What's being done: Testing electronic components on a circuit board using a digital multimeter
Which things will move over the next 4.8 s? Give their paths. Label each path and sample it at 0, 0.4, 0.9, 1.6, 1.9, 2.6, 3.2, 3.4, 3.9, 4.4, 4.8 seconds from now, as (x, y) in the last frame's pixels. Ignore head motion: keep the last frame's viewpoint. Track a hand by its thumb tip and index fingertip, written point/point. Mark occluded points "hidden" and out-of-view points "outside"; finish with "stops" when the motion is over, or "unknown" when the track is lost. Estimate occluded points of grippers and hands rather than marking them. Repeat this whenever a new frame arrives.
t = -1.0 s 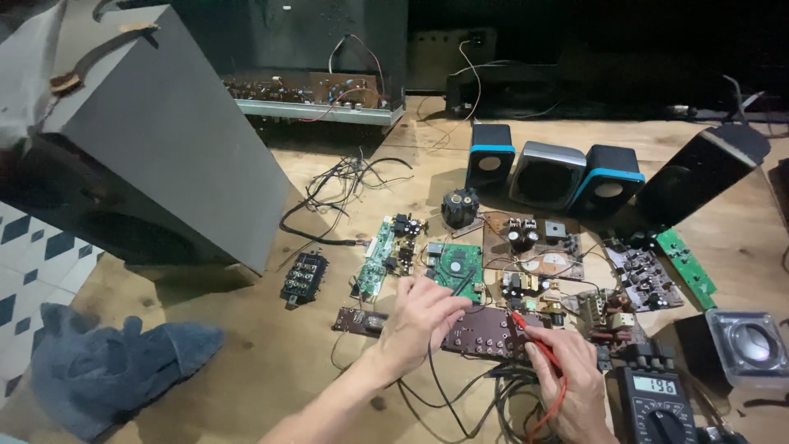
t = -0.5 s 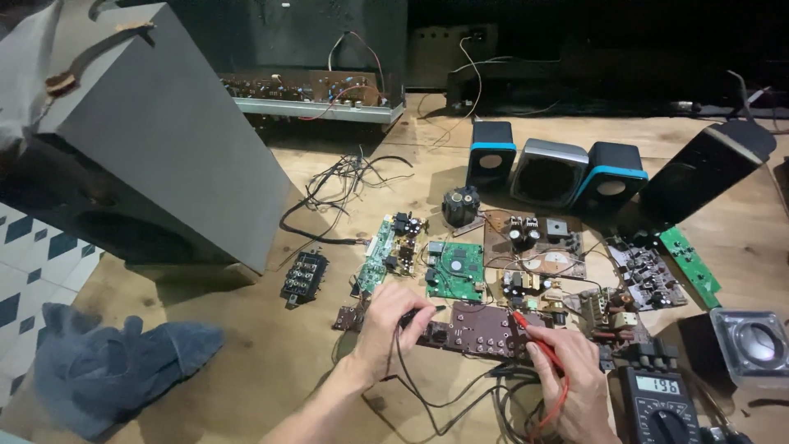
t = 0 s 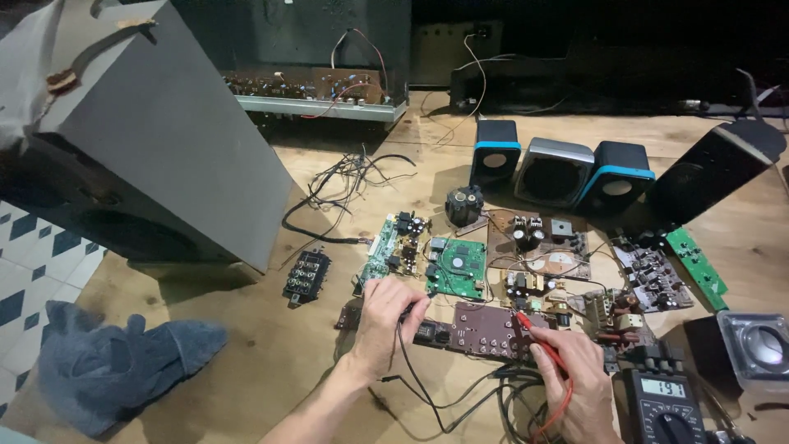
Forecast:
black multimeter probe: (408, 310) (400, 296) (404, 295) (402, 294) (403, 294) (402, 293) (406, 295) (406, 294) (406, 295) (444, 292) (445, 294)
left hand: (427, 303)/(425, 303) (413, 293)/(413, 292) (417, 295)/(416, 291) (416, 295)/(415, 292) (415, 295)/(416, 293) (417, 294)/(415, 291) (422, 296)/(419, 292) (422, 296)/(419, 291) (423, 296)/(419, 291) (448, 302)/(451, 293) (450, 300)/(453, 291)

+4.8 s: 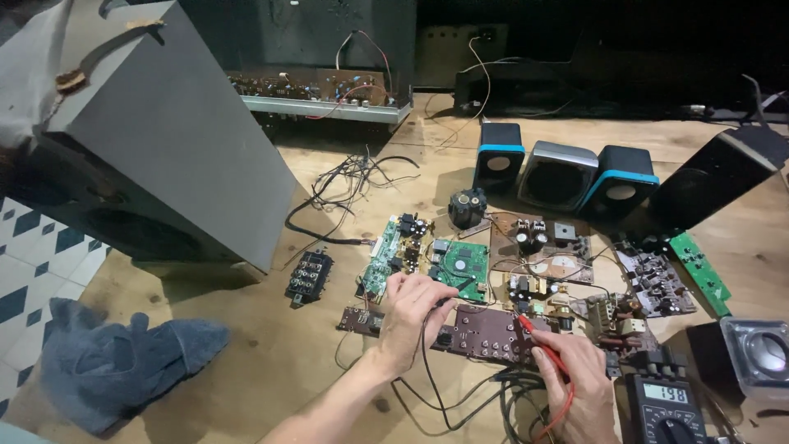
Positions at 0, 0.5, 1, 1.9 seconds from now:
black multimeter probe: (448, 296) (448, 296) (446, 295) (425, 294)
left hand: (453, 303)/(456, 294) (452, 304)/(454, 295) (451, 303)/(453, 290) (438, 293)/(438, 285)

